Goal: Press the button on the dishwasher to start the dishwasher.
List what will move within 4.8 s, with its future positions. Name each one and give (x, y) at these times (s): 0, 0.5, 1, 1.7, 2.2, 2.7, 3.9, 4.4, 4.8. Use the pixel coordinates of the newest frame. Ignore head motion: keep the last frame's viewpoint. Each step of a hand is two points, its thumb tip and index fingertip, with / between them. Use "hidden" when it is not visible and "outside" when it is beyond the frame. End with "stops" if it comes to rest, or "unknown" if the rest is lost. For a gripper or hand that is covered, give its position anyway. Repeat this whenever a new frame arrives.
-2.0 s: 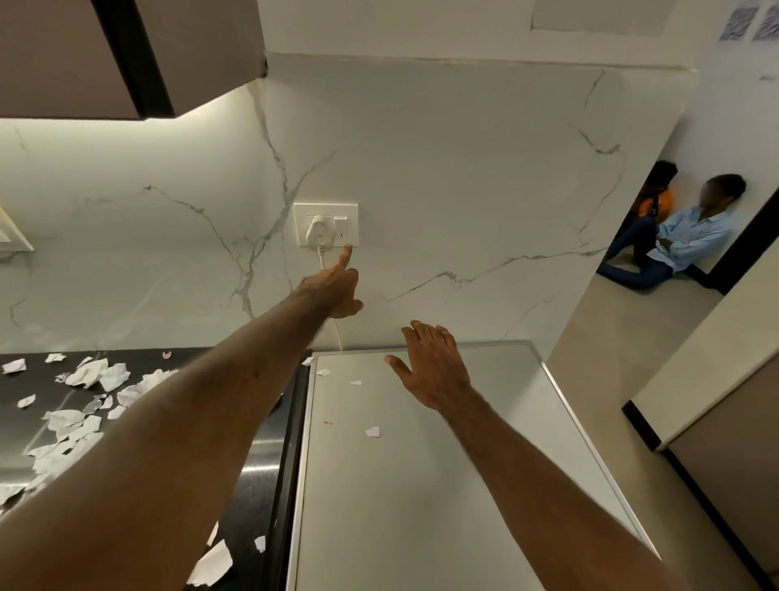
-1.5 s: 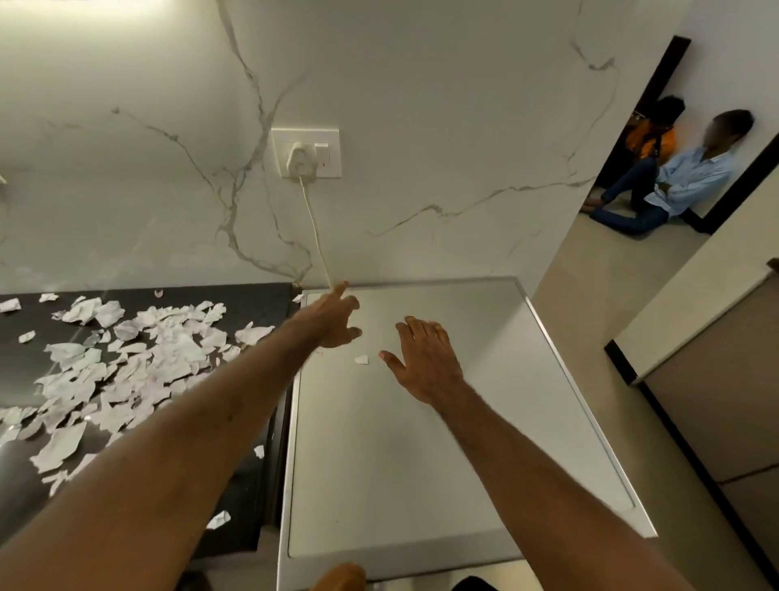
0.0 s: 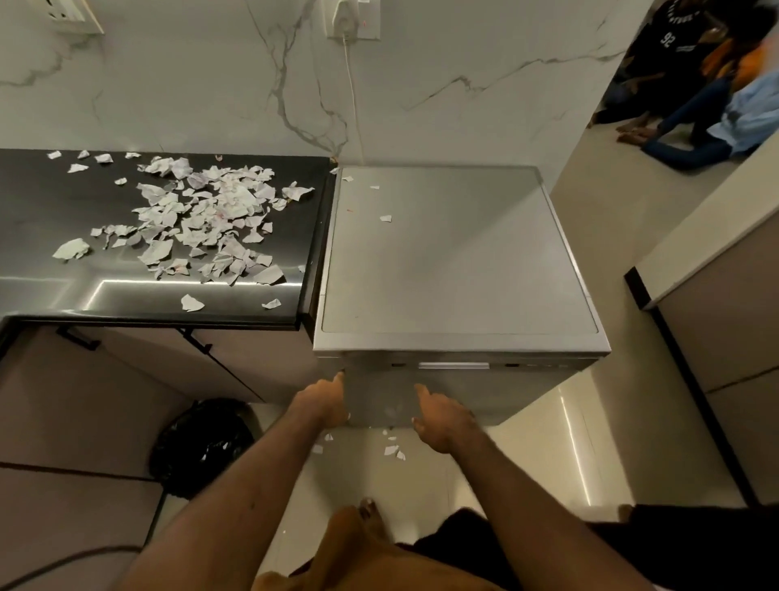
left hand: (347, 414)/(340, 373) (360, 397)/(360, 392) (370, 400)/(367, 383) (375, 408)/(366, 385) (387, 401)/(374, 381) (384, 409)/(367, 381) (390, 409)/(366, 379) (415, 398)/(393, 385) (456, 417)/(446, 376)
right hand: (416, 416)/(421, 387) (413, 405)/(423, 375) (431, 406)/(434, 376) (422, 415)/(426, 385) (431, 416)/(437, 389) (425, 408)/(434, 385) (428, 411)/(440, 386) (475, 401)/(499, 379) (527, 391)/(562, 376)

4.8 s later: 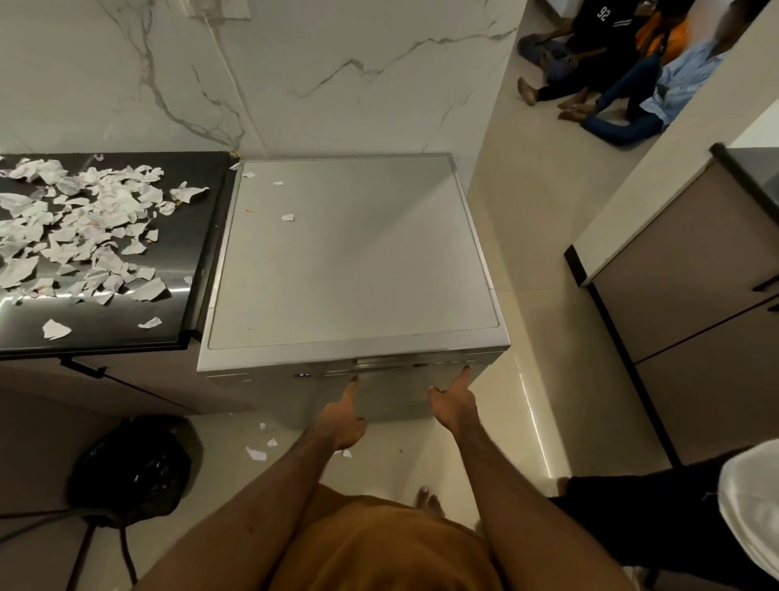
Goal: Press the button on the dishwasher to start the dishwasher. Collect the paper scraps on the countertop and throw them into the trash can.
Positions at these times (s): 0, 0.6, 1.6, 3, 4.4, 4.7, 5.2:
left hand: (360, 424)/(353, 381) (385, 449)/(368, 408) (375, 442)/(350, 414) (378, 434)/(352, 397) (181, 439)/(149, 395) (118, 442)/(81, 396) (93, 355)/(47, 333)
right hand: (432, 389)/(469, 369) (450, 401)/(472, 363) (447, 414)/(471, 358) (424, 403)/(430, 373) (218, 391)/(226, 350) (150, 385)/(166, 341) (111, 324)/(164, 276)

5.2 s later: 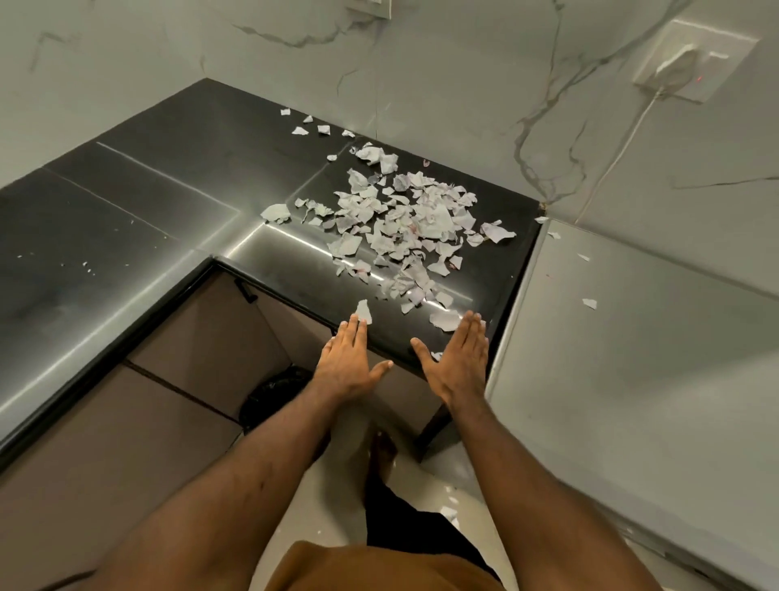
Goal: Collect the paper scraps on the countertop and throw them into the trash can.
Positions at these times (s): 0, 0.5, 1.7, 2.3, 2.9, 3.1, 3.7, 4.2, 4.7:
pile of white paper scraps: (404, 228) (399, 221) (392, 218) (382, 215) (383, 211) (380, 208) (379, 213) stops
small white paper scrap: (540, 219) (540, 219) (540, 219) (540, 219) (540, 219) (540, 219) (538, 209) (537, 200) hidden
left hand: (392, 360)/(361, 317) (391, 315)/(349, 257) (403, 276)/(340, 236) (404, 272)/(345, 245) (395, 266)/(356, 246) (417, 239)/(406, 223) (420, 258)/(430, 230) (420, 260)/(429, 232) (422, 253)/(427, 214)
right hand: (417, 340)/(471, 314) (386, 261)/(426, 245) (473, 203)/(495, 200) (417, 216)/(439, 205) (429, 213)/(446, 206) (454, 217)/(461, 209) (536, 219)/(541, 206) (537, 203)/(534, 204) (455, 190)/(468, 187)

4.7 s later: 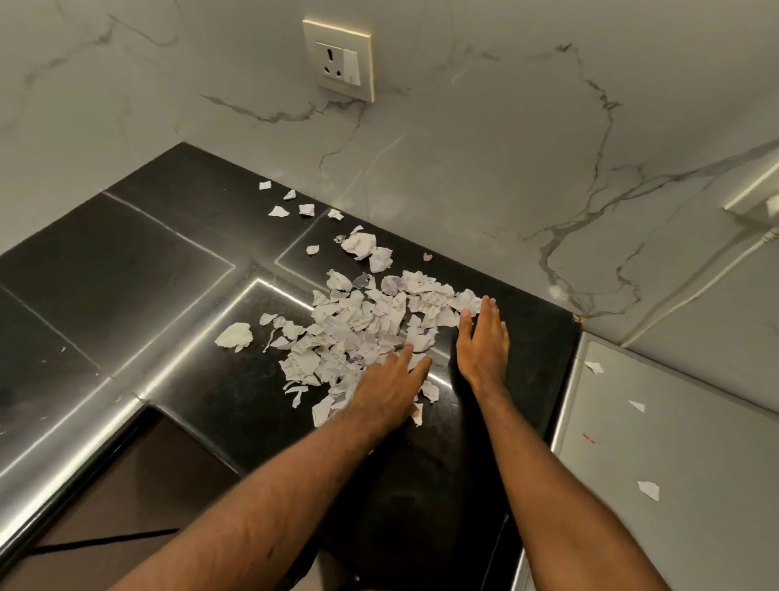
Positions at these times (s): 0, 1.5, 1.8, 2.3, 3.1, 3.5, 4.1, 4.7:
pile of white paper scraps: (369, 331) (359, 327) (362, 325) (359, 316) (359, 319) (344, 330) (339, 340) (340, 343)
left hand: (416, 407)/(424, 350) (319, 353)/(297, 326) (322, 369)/(300, 339) (314, 344)/(291, 318) (314, 337)/(287, 320) (309, 338)/(284, 322) (276, 287)/(268, 278) (281, 288)/(267, 278)
right hand: (462, 311)/(480, 299) (337, 415)/(370, 353) (321, 400)/(340, 347) (342, 371)/(366, 329) (406, 249)/(417, 245) (377, 278)/(373, 270) (389, 249)/(369, 277) (324, 246)/(320, 242)

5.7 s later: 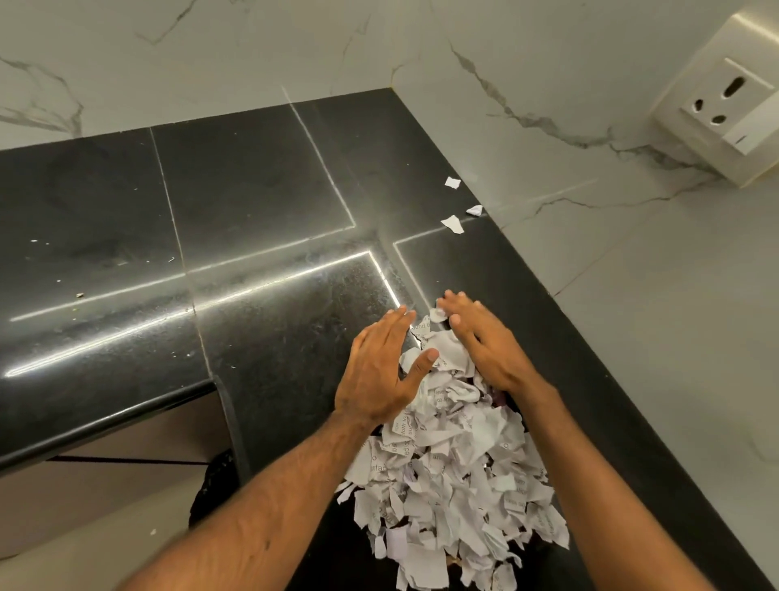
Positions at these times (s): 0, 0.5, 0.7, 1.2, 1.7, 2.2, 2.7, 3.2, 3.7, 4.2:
pile of white paper scraps: (448, 463) (437, 466) (434, 461) (437, 435) (431, 413) (431, 436) (427, 472) (426, 487) (422, 495) (429, 490)
left hand: (431, 348)/(412, 310) (430, 348)/(409, 308) (427, 328)/(410, 299) (426, 304)/(430, 286) (424, 307)/(431, 294) (416, 296)/(408, 262) (424, 328)/(440, 312) (381, 486)/(414, 401) (316, 524)/(374, 439) (344, 556)/(402, 444)
right hand: (457, 314)/(441, 299) (457, 305)/(425, 312) (458, 305)/(428, 314) (467, 268)/(439, 292) (427, 199)/(451, 182) (429, 296)/(420, 277) (485, 354)/(464, 342) (455, 558)/(492, 525) outside/(448, 570) (396, 575)/(461, 519)

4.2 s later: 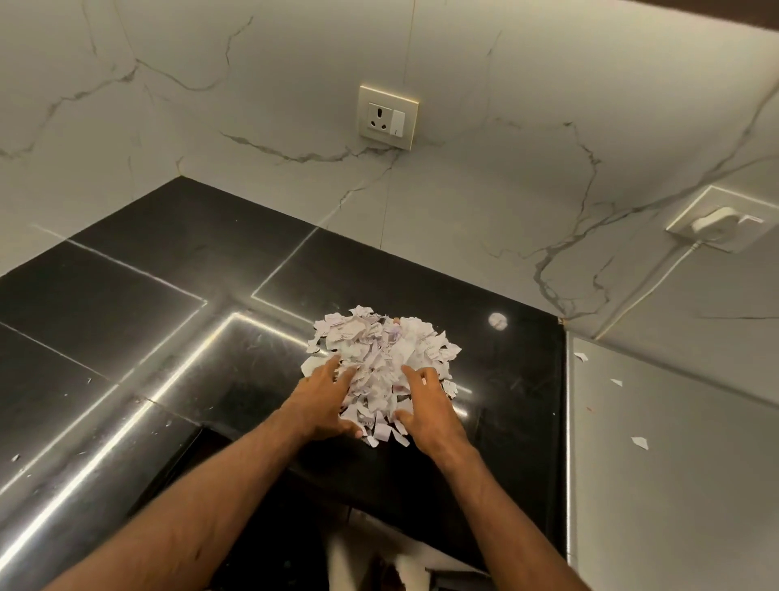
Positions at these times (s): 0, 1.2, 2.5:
left hand: (363, 432)/(353, 361) (369, 432)/(377, 361) (397, 441)/(392, 381)
right hand: (394, 415)/(404, 365) (401, 422)/(398, 361) (416, 422)/(397, 377)

